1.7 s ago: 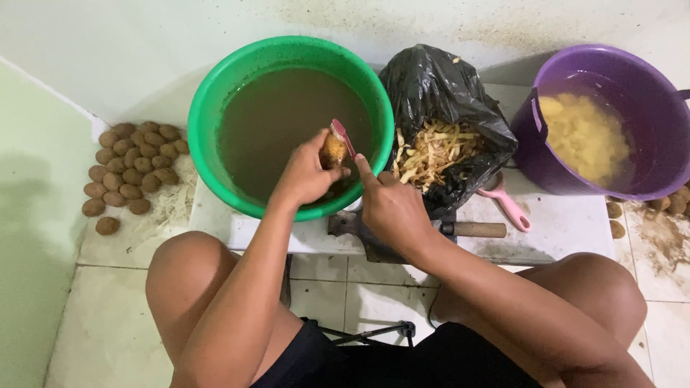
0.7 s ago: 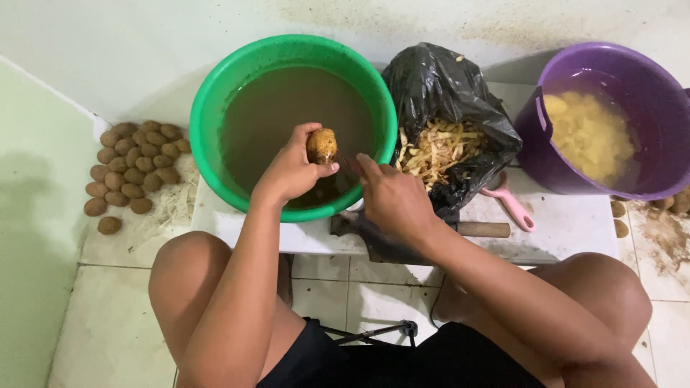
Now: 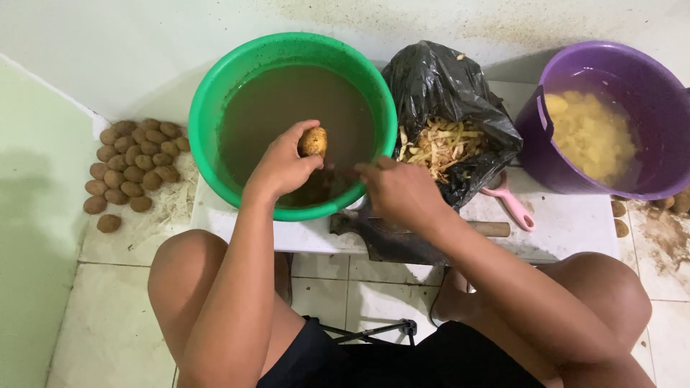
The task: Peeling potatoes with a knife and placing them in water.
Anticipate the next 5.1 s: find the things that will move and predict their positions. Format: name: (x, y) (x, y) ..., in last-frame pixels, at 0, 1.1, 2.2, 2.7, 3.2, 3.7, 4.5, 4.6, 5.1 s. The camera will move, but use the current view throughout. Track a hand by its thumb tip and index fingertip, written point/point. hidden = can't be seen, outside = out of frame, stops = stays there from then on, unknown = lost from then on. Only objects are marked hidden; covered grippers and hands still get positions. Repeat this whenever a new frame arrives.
small yellow-brown potato: (313, 142) (318, 140) (320, 127) (310, 125) (331, 142) (322, 142) (316, 136) (325, 143) (308, 135)
dark pink toothbrush: (347, 175) (337, 150) (345, 152) (340, 144) (350, 132) (344, 149) (332, 154) (343, 142) (349, 161)
left hand: (323, 165)/(316, 124) (333, 159)/(322, 121) (336, 148)/(316, 107) (324, 142)/(313, 106) (346, 161)/(336, 121) (340, 154)/(326, 124) (334, 147)/(317, 122) (344, 155)/(326, 127) (324, 149)/(308, 117)
right hand: (368, 179)/(355, 172) (367, 195)/(349, 165) (368, 190)/(354, 164) (370, 194)/(353, 158) (374, 180)/(360, 147) (366, 199)/(349, 164) (362, 207)/(344, 170) (367, 194)/(351, 155) (370, 180)/(360, 171)

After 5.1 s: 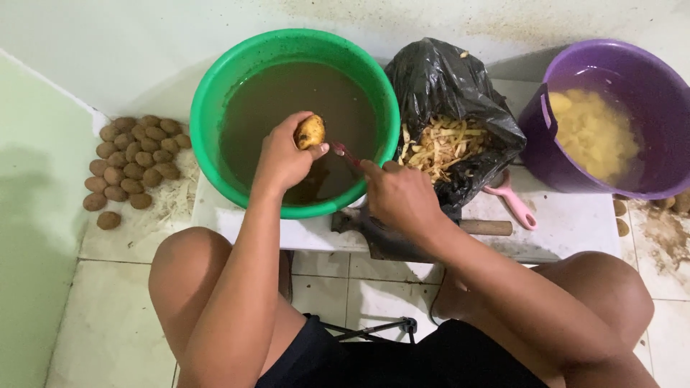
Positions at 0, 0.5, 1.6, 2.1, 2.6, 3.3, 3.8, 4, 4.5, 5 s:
small yellow-brown potato: (310, 133) (314, 135) (324, 140) (318, 142) (309, 136) (317, 144) (320, 144) (315, 142) (320, 146) (332, 146)
dark pink toothbrush: (351, 160) (349, 164) (340, 148) (338, 149) (331, 159) (337, 157) (342, 147) (336, 160) (339, 158) (348, 142)
left hand: (326, 147)/(310, 114) (326, 151)/(309, 117) (338, 163)/(323, 116) (329, 164)/(315, 123) (322, 161)/(307, 121) (327, 167)/(318, 128) (327, 166)/(322, 122) (318, 165)/(317, 119) (320, 167)/(325, 125) (328, 171)/(333, 129)
right hand: (372, 178)/(362, 169) (368, 173)/(362, 164) (366, 187)/(350, 162) (368, 192)/(348, 164) (365, 204)/(343, 174) (369, 200)/(347, 171) (372, 193)/(351, 162) (368, 204)/(346, 175) (369, 203)/(347, 172) (376, 186)/(358, 156)

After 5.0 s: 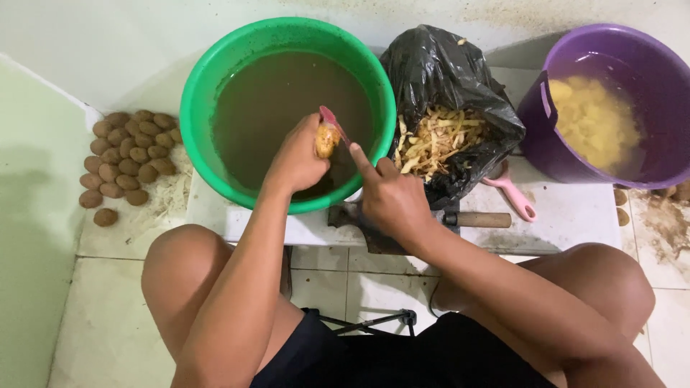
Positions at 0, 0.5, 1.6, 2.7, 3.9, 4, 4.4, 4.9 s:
small yellow-brown potato: (327, 139) (319, 138) (310, 140) (317, 140) (326, 141) (324, 139) (319, 134) (317, 134)
dark pink toothbrush: (343, 135) (337, 146) (339, 158) (331, 149) (334, 140) (333, 137) (350, 133) (344, 157)
left hand: (323, 165)/(328, 121) (312, 158)/(322, 115) (317, 165)/(311, 126) (327, 159)/(321, 129) (337, 158)/(331, 129) (337, 158)/(330, 129) (327, 157)/(322, 121) (327, 158)/(318, 119)
right hand: (372, 179)/(353, 148) (369, 191)/(347, 162) (363, 172)/(350, 166) (363, 194)/(342, 164) (366, 192)/(345, 156) (366, 188)/(345, 152) (374, 168)/(360, 145) (369, 167)/(357, 165)

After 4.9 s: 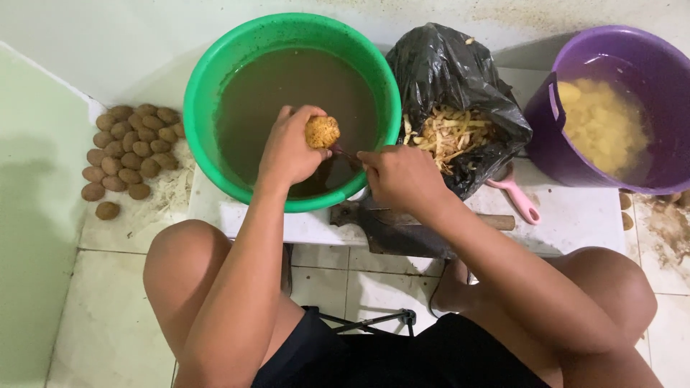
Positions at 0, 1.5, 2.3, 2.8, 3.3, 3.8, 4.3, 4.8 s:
dark pink toothbrush: (348, 155) (344, 141) (341, 162) (341, 162) (336, 131) (334, 141) (344, 133) (347, 132)
left hand: (330, 155)/(322, 116) (340, 157)/(331, 122) (333, 136)/(316, 105) (318, 126)/(331, 112) (331, 140)/(330, 120) (333, 139)/(328, 121) (329, 135)/(319, 115) (340, 149)/(332, 123)
right hand: (373, 166)/(361, 163) (375, 191)/(355, 156) (367, 176)/(352, 165) (363, 179)/(352, 170) (363, 175)/(349, 146) (372, 191)/(348, 158) (374, 177)/(356, 149) (373, 179)/(354, 147)

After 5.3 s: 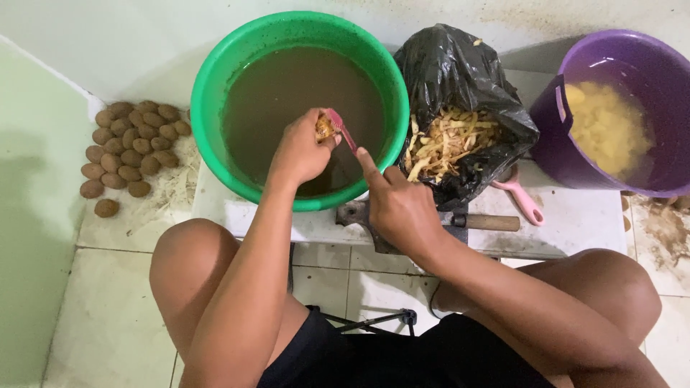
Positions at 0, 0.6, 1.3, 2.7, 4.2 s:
dark pink toothbrush: (347, 137) (348, 140) (349, 136) (368, 127) (362, 124)
left hand: (337, 139)/(329, 117) (339, 140)/(332, 113) (341, 143)/(337, 115) (335, 134)/(326, 111) (335, 122)/(322, 100)
right hand: (377, 185)/(359, 154) (379, 191)/(358, 155) (380, 187)/(360, 152) (392, 151)/(376, 135) (381, 151)/(373, 136)

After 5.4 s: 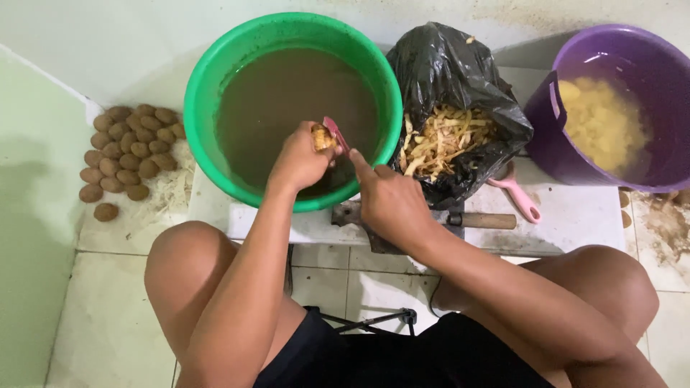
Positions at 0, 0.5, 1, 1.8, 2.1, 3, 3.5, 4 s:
small yellow-brown potato: (322, 138) (329, 144) (322, 127) (311, 124) (312, 134) (323, 135) (312, 123) (316, 128)
dark pink toothbrush: (342, 141) (342, 142) (351, 148) (353, 131) (327, 137) (339, 136) stops
left hand: (337, 150)/(322, 133) (344, 152)/(331, 141) (339, 138)/(318, 119) (322, 133)/(315, 107) (324, 149)/(319, 123) (339, 152)/(330, 131) (329, 142)/(316, 112) (333, 145)/(325, 122)
right hand: (366, 180)/(354, 157) (366, 179)/(355, 157) (368, 174)/(358, 159) (370, 148)/(363, 138) (354, 176)/(341, 153) (369, 177)/(351, 151) (366, 183)/(348, 157) (367, 182)/(349, 156)

